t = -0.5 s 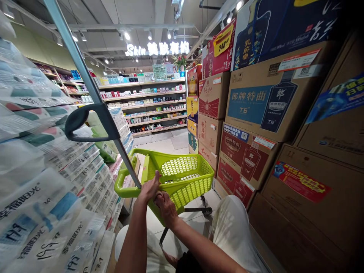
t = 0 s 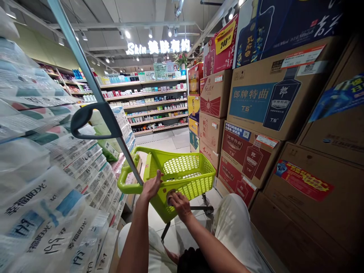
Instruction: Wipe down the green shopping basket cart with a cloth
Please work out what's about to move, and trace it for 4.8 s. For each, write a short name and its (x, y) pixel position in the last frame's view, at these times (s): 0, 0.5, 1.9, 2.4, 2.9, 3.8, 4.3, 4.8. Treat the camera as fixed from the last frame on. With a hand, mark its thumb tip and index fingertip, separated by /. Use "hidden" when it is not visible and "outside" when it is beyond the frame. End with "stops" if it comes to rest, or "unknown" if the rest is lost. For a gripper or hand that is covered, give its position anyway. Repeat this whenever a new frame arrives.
small pinkish-grey cloth: (171, 196) (187, 195) (210, 184) (210, 191) (207, 190) (202, 189) (202, 184) (198, 186)
right hand: (173, 200)/(170, 199) (189, 202)/(186, 196) (210, 188)/(210, 184) (209, 188)/(210, 185) unknown

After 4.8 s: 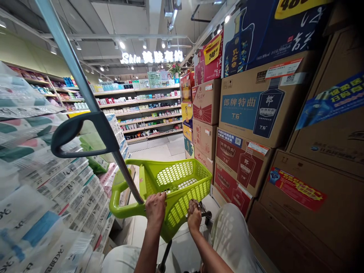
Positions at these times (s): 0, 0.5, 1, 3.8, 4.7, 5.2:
green shopping basket cart: (167, 190) (167, 187) (169, 187) (166, 179) (160, 180) (156, 178)
small pinkish-grey cloth: (194, 198) (190, 201) (192, 195) (178, 209) (174, 209) (167, 190)
left hand: (164, 199)/(165, 200) (167, 198)/(170, 196) (173, 202)/(180, 191) (161, 196)/(156, 182) (162, 196)/(160, 190) (159, 197)/(159, 188)

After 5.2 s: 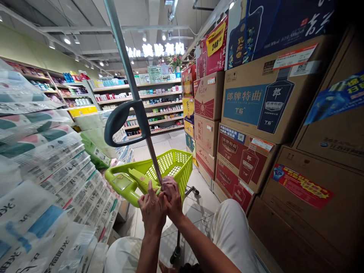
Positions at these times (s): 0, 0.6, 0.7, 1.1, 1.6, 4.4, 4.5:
small pinkish-grey cloth: (168, 186) (163, 174) (162, 184) (156, 171) (169, 164) (173, 172) (176, 174)
left hand: (159, 193)/(159, 184) (139, 192)/(148, 187) (139, 194)/(148, 188) (141, 194)/(149, 190) (147, 189)/(154, 187) unknown
right hand: (167, 195)/(164, 185) (160, 183)/(158, 173) (163, 181)/(161, 178) (163, 171)/(162, 167) (164, 176)/(161, 172) (170, 173)/(175, 171) (172, 174)/(174, 169)

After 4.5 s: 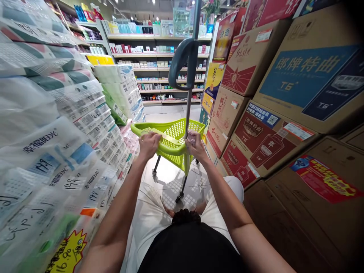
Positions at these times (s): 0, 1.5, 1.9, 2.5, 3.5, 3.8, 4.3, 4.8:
small pinkish-grey cloth: (191, 140) (195, 147) hidden hidden (193, 145) (195, 144) (194, 140) (185, 145)
left hand: (158, 133)/(160, 134) (168, 141)/(170, 145) (172, 142)/(174, 145) (180, 145)/(180, 147) (163, 135)/(160, 142) (168, 135)/(163, 142) stops
right hand: (186, 139)/(189, 135) (193, 153)/(189, 145) unknown

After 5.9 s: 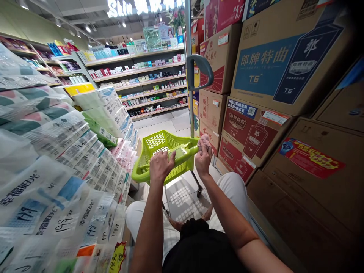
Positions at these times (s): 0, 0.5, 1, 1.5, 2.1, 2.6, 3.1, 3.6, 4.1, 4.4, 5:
small pinkish-grey cloth: (204, 145) (203, 151) (196, 158) (202, 141) (189, 147) (191, 143) (198, 149) (186, 145) (184, 143) (179, 144) (175, 149)
left hand: (175, 152)/(169, 158) (175, 154)/(168, 159) (175, 154)/(168, 159) (173, 154)/(169, 157) (166, 159)/(163, 165) (166, 160)/(166, 170) (170, 157)/(170, 166) (175, 159)/(175, 167) (158, 163)/(166, 169) (162, 162)/(169, 166) (162, 162)/(169, 165)
right hand: (198, 156)/(198, 141) (197, 158)/(200, 144) (194, 157)/(196, 144) (201, 150)/(192, 144) (192, 151)/(183, 148) (191, 151)/(182, 146) (193, 157)/(194, 145) (188, 147)/(181, 146) (185, 144)/(179, 144) (181, 147)/(177, 150) (177, 153)/(174, 157)

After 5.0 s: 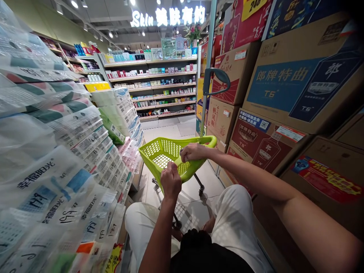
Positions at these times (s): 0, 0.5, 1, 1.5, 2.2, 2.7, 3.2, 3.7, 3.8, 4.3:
small pinkish-grey cloth: (184, 153) (193, 152) (201, 152) (197, 157) (191, 165) (207, 156) (215, 159) (211, 170) (217, 162) (219, 156)
left hand: (172, 164)/(178, 168) (175, 164)/(180, 169) (179, 162)/(184, 168) (171, 159)/(176, 168) (174, 159)/(180, 168) (180, 159)/(185, 167) (183, 160)/(187, 167) (185, 159)/(188, 166) (185, 160)/(188, 166) (191, 160)/(193, 164)

